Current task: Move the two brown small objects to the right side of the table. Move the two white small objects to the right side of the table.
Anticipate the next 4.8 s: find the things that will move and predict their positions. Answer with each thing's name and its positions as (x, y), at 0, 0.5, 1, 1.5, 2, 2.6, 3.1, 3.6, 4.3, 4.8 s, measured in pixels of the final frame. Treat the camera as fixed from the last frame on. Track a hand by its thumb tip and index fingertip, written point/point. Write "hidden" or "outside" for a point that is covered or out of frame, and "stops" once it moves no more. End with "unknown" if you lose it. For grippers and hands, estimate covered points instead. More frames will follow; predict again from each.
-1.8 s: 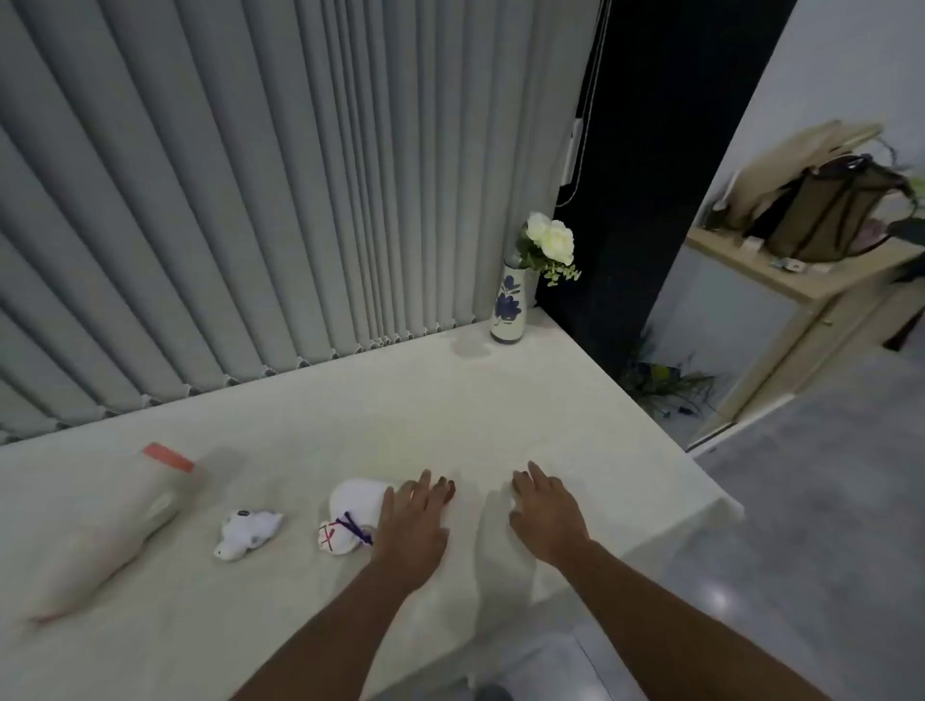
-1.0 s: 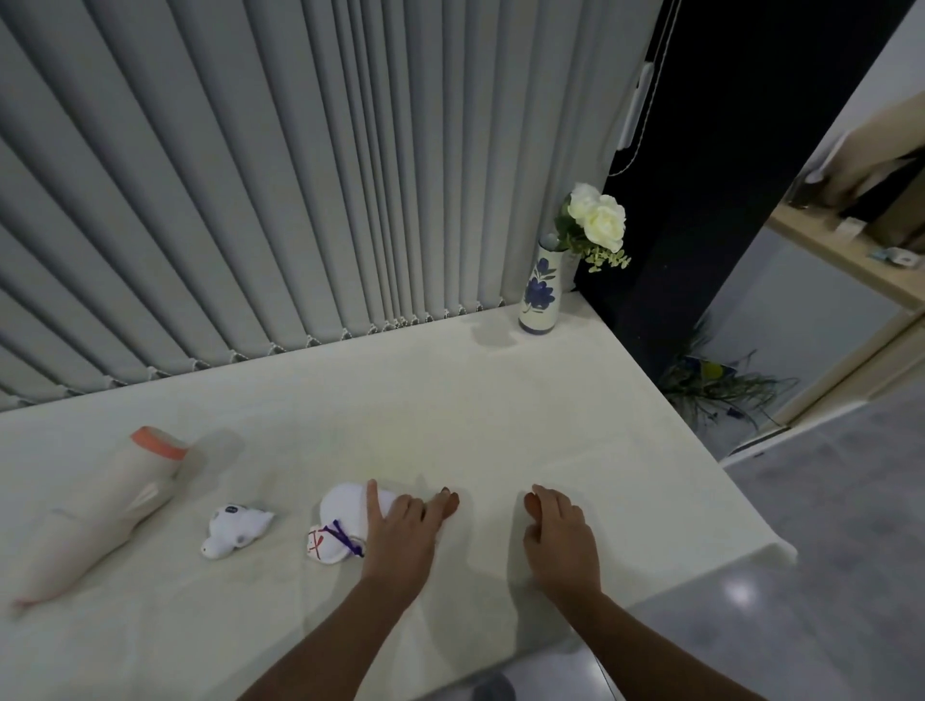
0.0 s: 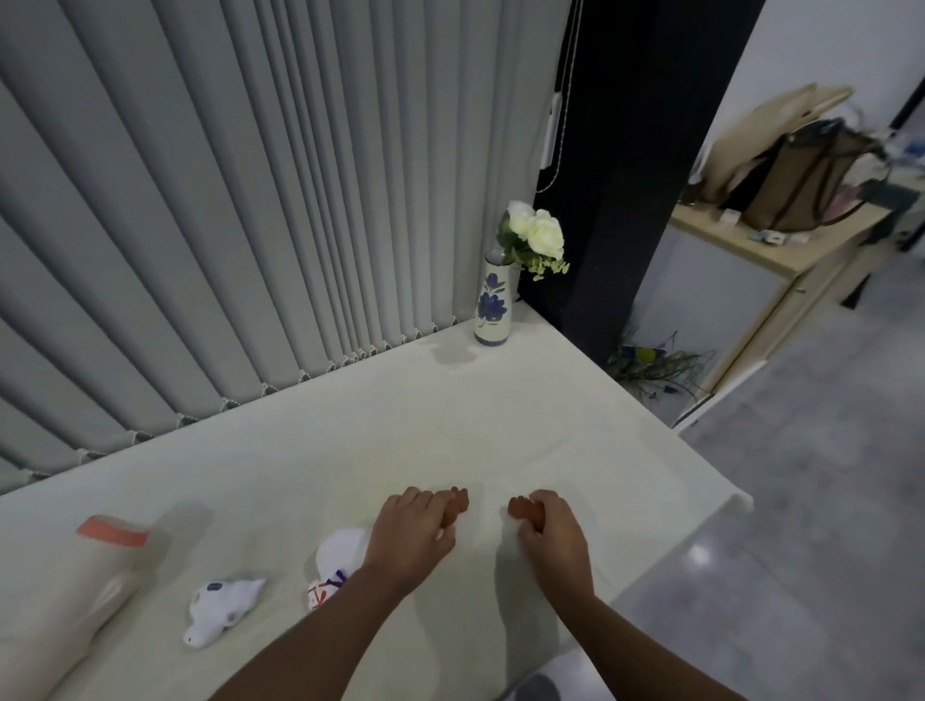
small brown figurine: (455, 504) (506, 465) (518, 455) (533, 462) stops
small brown figurine: (525, 509) (571, 456) (563, 444) (563, 452) stops
left hand: (445, 539)/(448, 518) (507, 473)/(506, 457) (524, 453)/(516, 437) (537, 457)/(523, 430) (546, 456)/(536, 441) (542, 466)/(533, 443) (540, 468)/(530, 441) (515, 482)/(504, 451) (286, 587)/(280, 563) outside/(208, 630)
right hand: (528, 521)/(523, 504) (570, 466)/(572, 450) (566, 451)/(554, 427) (567, 459)/(554, 440) (564, 458)/(559, 449) (560, 460)/(552, 444) (561, 461)/(554, 441) (560, 479)/(556, 433) (377, 580)/(379, 512) (305, 691)/(333, 593)

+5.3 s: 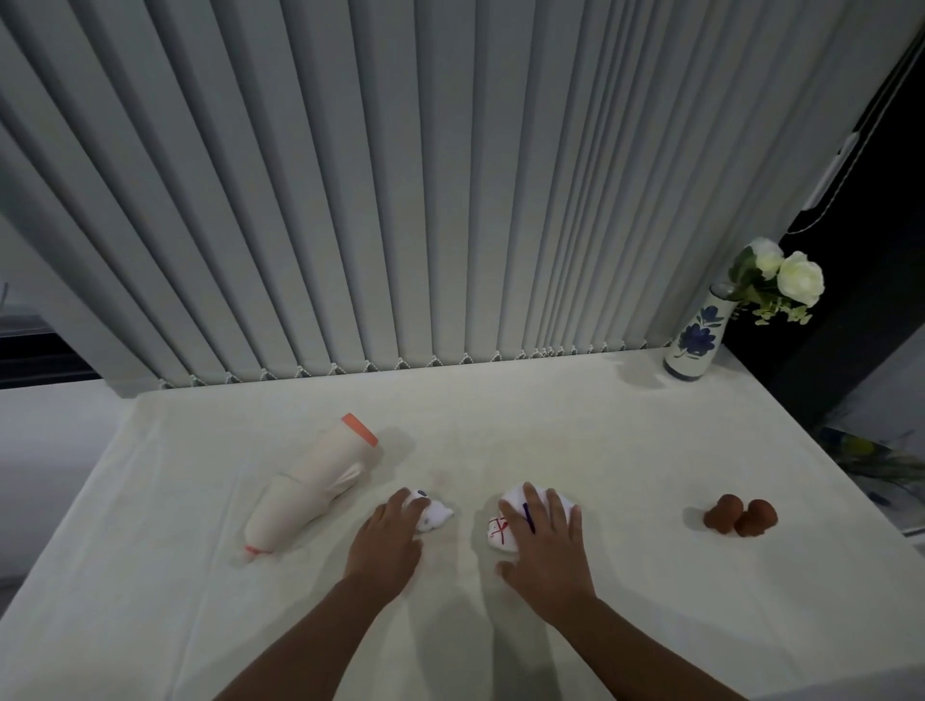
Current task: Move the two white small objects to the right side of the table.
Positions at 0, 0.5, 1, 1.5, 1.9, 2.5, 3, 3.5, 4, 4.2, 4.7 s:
small white spotted figurine: (428, 513) (430, 502) (439, 489) (535, 464) (570, 472) (579, 474) stops
white lucky cat figurine with purple cord: (526, 519) (518, 505) (524, 501) (603, 470) (620, 489) (625, 498) (623, 502) (623, 499) (624, 495) (675, 502) (675, 502)
left hand: (415, 543)/(427, 499) (417, 517)/(423, 481) (436, 494)/(432, 473) (534, 466)/(534, 459) (572, 472)/(569, 458) (582, 470)/(581, 448) (591, 474)/(588, 452) (579, 470)/(579, 445) (559, 469)/(561, 441) (531, 464)/(531, 436) (335, 452)/(336, 432)
right hand: (499, 601)/(510, 532) (523, 556)/(516, 512) (530, 531)/(517, 492) (608, 479)/(601, 470) (629, 492)/(620, 481) (640, 499)/(634, 486) (640, 499)/(636, 482) (642, 501)/(635, 482) (634, 495)/(630, 449) (591, 489)/(609, 432) (408, 527)/(427, 462)

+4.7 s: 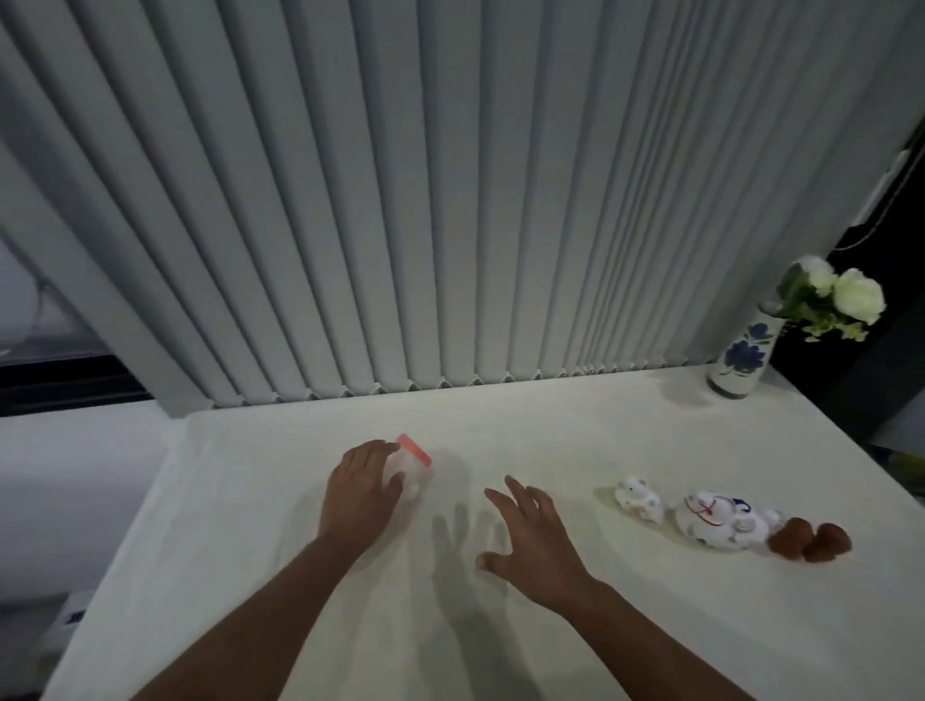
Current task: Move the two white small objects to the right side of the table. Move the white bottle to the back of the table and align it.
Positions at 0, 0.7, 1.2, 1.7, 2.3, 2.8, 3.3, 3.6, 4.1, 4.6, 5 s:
tall bottle-shaped white and pink doll: (400, 477) (400, 477) (361, 503) (364, 501) (367, 466) (375, 448) (377, 464) (378, 461) (386, 447) (394, 444) (464, 439)
left hand: (399, 475)/(395, 454) (296, 547)/(306, 507) (322, 581)/(340, 497) (342, 567)/(359, 496) (353, 508)/(356, 454) (371, 472)/(366, 419) (372, 462)/(373, 422) (375, 459)/(374, 430) (384, 465)/(379, 420) (392, 460)/(391, 422) (460, 453)/(459, 415)
right hand: (475, 552)/(488, 484) (347, 576)/(359, 488) (342, 566)/(368, 483) (335, 569)/(369, 476) (359, 487)/(369, 450) (390, 429)/(377, 413) (395, 429)/(382, 413) (391, 441)/(387, 416) (397, 445)/(396, 427) (407, 441)/(407, 423) (473, 438)/(475, 417)

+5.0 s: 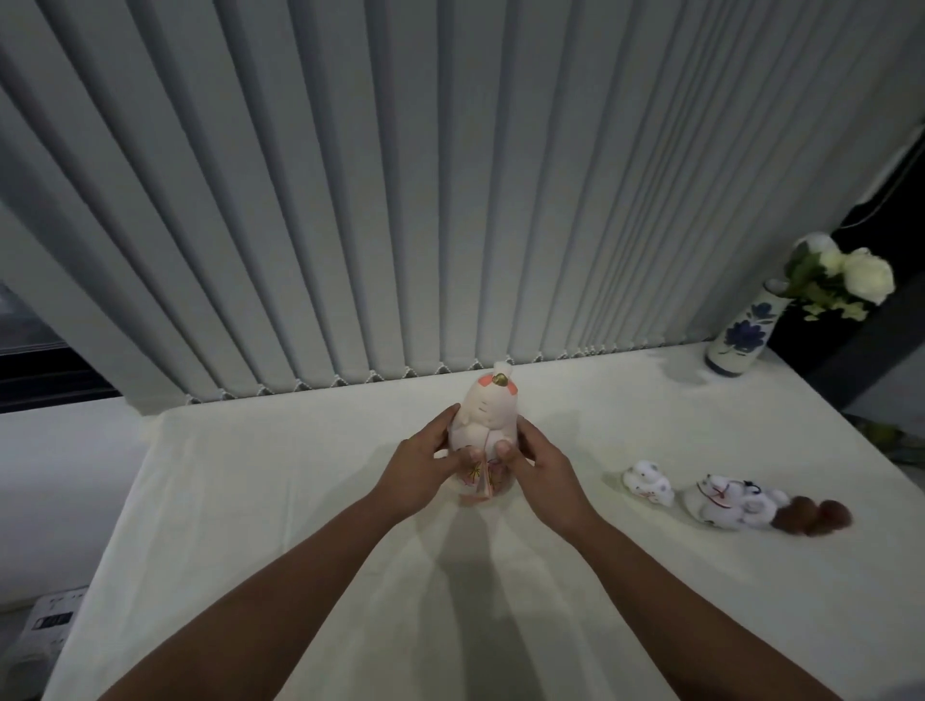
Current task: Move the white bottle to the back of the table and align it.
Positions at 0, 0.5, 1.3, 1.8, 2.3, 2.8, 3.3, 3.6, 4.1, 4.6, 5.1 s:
tall bottle-shaped white and pink doll: (486, 437) (597, 422) (632, 409) (634, 414) (622, 410) (620, 407) (666, 379) (729, 349) (768, 317) (732, 309) (730, 309)
left hand: (484, 453)/(480, 412) (593, 434)/(584, 399) (623, 424)/(603, 392) (627, 433)/(594, 395) (613, 454)/(574, 395) (616, 451)/(594, 399) (650, 420)/(631, 374) (706, 394)/(678, 346) (745, 358)/(719, 319) (718, 347)/(693, 315) (714, 350)/(691, 319)
right hand: (498, 437)/(496, 413) (600, 426)/(593, 406) (626, 413)/(618, 396) (629, 420)/(625, 400) (628, 449)/(624, 397) (628, 443)/(614, 404) (654, 415)/(646, 377) (718, 381)/(709, 341) (752, 345)/(748, 312) (733, 343)/(723, 317) (728, 345)/(728, 315)

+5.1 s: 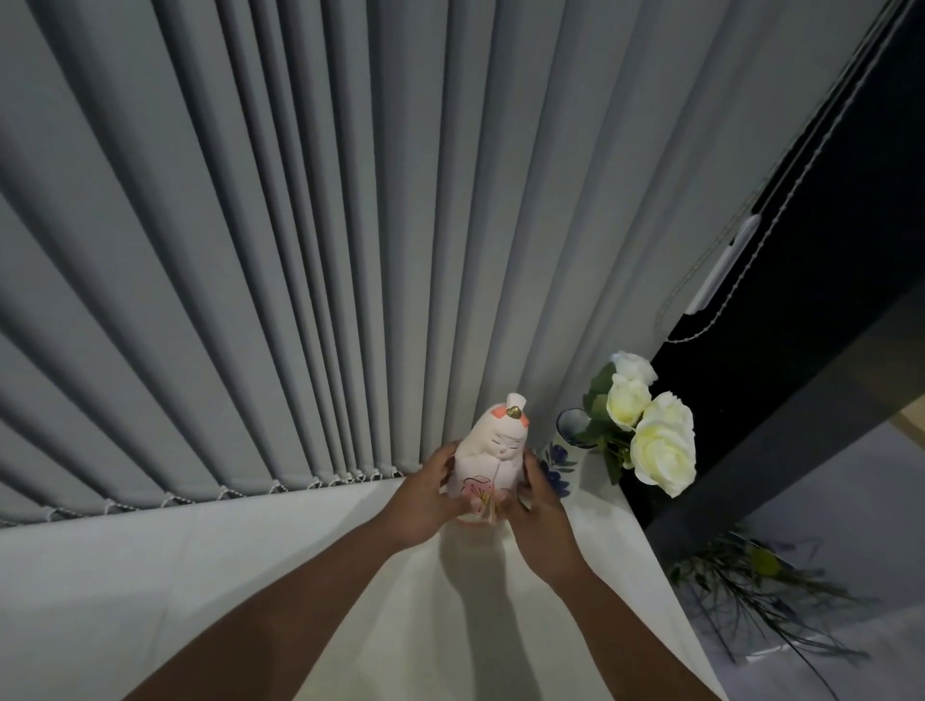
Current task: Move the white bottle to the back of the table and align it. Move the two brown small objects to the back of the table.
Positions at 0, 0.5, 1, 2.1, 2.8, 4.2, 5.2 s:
small brown figurine: outside outside outside outside outside (585, 647) (577, 569)
small brown figurine: outside outside outside outside outside (643, 646) (600, 569)
left hand: (483, 507)/(471, 450) (488, 498)/(473, 442) (485, 497)/(471, 440) outside outside (589, 665)/(582, 629) (586, 585)/(576, 551)
right hand: (506, 501)/(512, 454) (508, 487)/(509, 448) (508, 489)/(513, 447) outside outside (651, 662)/(642, 636) (611, 583)/(599, 563)

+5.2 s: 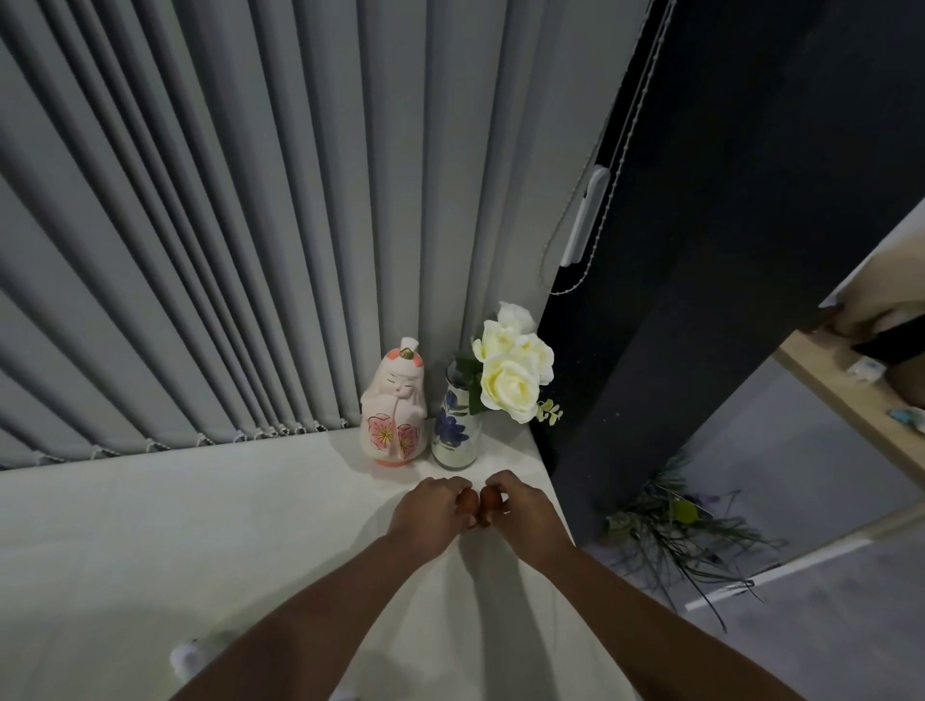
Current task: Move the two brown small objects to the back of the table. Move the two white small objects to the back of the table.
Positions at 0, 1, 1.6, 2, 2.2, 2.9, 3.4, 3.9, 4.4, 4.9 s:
small white spotted figurine: (188, 661) (188, 661) (188, 661) (188, 661) (188, 661) (188, 661) (188, 661) (204, 690) (208, 668) (265, 561)
white lucky cat figurine with purple cord: (321, 683) (321, 683) (321, 683) (321, 683) (321, 683) (321, 683) (310, 665) (308, 671) (310, 660) (357, 549)
left hand: (472, 515)/(470, 488) (472, 520)/(471, 484) (470, 519)/(467, 490) (470, 527)/(458, 480) (461, 527)/(447, 481) (310, 616)/(304, 568) outside/(214, 643) (183, 690)/(218, 629) (191, 667)/(218, 613) (249, 564)/(267, 526)
right hand: (499, 515)/(487, 497) (500, 516)/(489, 502) (493, 508)/(484, 490) (493, 506)/(490, 481) (507, 527)/(498, 494) (392, 622)/(393, 567) outside/(276, 665) outside/(265, 681) outside/(261, 666) (308, 572)/(320, 538)

